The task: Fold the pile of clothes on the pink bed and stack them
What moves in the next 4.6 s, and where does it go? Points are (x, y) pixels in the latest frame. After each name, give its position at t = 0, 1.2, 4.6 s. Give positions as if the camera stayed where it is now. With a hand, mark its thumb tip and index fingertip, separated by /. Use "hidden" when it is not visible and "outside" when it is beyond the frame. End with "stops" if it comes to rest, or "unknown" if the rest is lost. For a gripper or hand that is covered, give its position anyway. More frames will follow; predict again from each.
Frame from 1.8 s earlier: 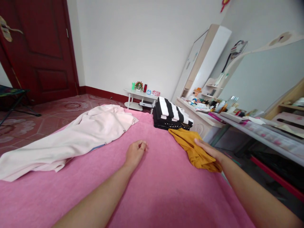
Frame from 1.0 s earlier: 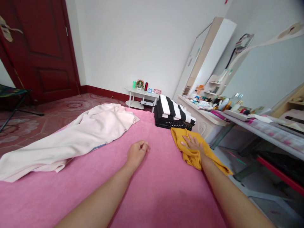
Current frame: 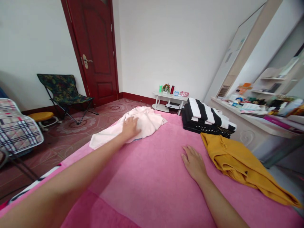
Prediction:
pale pink sweatshirt: (135, 125) (158, 149) (163, 165)
left hand: (140, 130)/(138, 119) (154, 141)/(157, 130) (142, 212)/(167, 194)
right hand: (184, 154)/(184, 147) (190, 149)/(190, 145) (206, 198)/(196, 172)

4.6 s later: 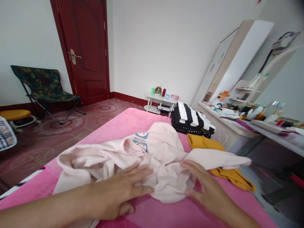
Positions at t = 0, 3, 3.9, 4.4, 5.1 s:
pale pink sweatshirt: (152, 161) (172, 158) (168, 170) (159, 169) (155, 154)
left hand: (132, 204)/(155, 187) (122, 127)/(123, 126) unknown
right hand: (187, 188)/(180, 167) (167, 160)/(165, 152) outside/(158, 215) unknown

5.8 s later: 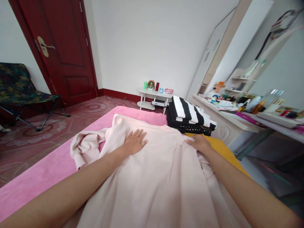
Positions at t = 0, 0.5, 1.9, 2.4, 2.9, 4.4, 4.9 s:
pale pink sweatshirt: (157, 171) (164, 173) (150, 175) (151, 176) (157, 167) (155, 216) (159, 218)
left hand: (147, 141)/(146, 133) (149, 142)/(147, 134) (70, 125)/(70, 125) (122, 123)/(125, 120) (138, 125)/(134, 119) outside outside
right hand: (188, 138)/(191, 137) (203, 141)/(202, 141) (157, 151)/(160, 143) (157, 151)/(159, 143) (173, 134)/(177, 128) outside outside

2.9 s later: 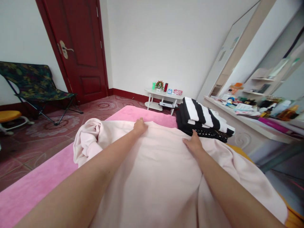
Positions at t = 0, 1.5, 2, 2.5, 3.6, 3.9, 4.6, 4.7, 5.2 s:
pale pink sweatshirt: (166, 171) outside outside (164, 208) (164, 170) (164, 170) (164, 170) (162, 176) (162, 177)
left hand: (147, 125)/(143, 120) outside outside outside (164, 155)/(159, 144) (156, 148)/(156, 139) (130, 139)/(134, 137) (110, 131)/(114, 123) (97, 119)/(94, 120)
right hand: (184, 138)/(188, 131) outside outside outside (165, 130)/(169, 125) (163, 139)/(165, 133) (155, 167)/(153, 158) (155, 167)/(153, 159) (161, 171)/(152, 170)

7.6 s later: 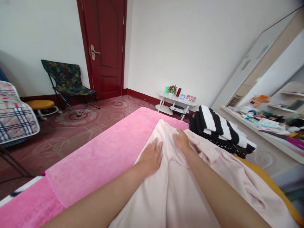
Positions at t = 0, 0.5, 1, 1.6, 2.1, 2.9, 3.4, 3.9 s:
pale pink sweatshirt: (185, 177) (182, 172) (206, 212) (206, 212) (206, 212) (212, 225) outside (210, 220)
left hand: (161, 156)/(162, 143) (164, 156)/(161, 144) (163, 156)/(160, 145) (163, 158)/(161, 148) outside (149, 220)/(148, 212) (163, 227)/(160, 220) outside
right hand: (175, 134)/(175, 130) (175, 131)/(175, 131) (161, 137)/(162, 132) (175, 213)/(166, 200) (177, 220)/(166, 200) outside unknown

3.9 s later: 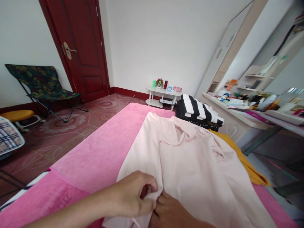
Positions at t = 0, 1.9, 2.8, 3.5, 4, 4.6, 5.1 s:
pale pink sweatshirt: (185, 170) (183, 158) (180, 165) (183, 161) (184, 153) stops
left hand: (152, 204)/(152, 202) (159, 148)/(161, 139) unknown

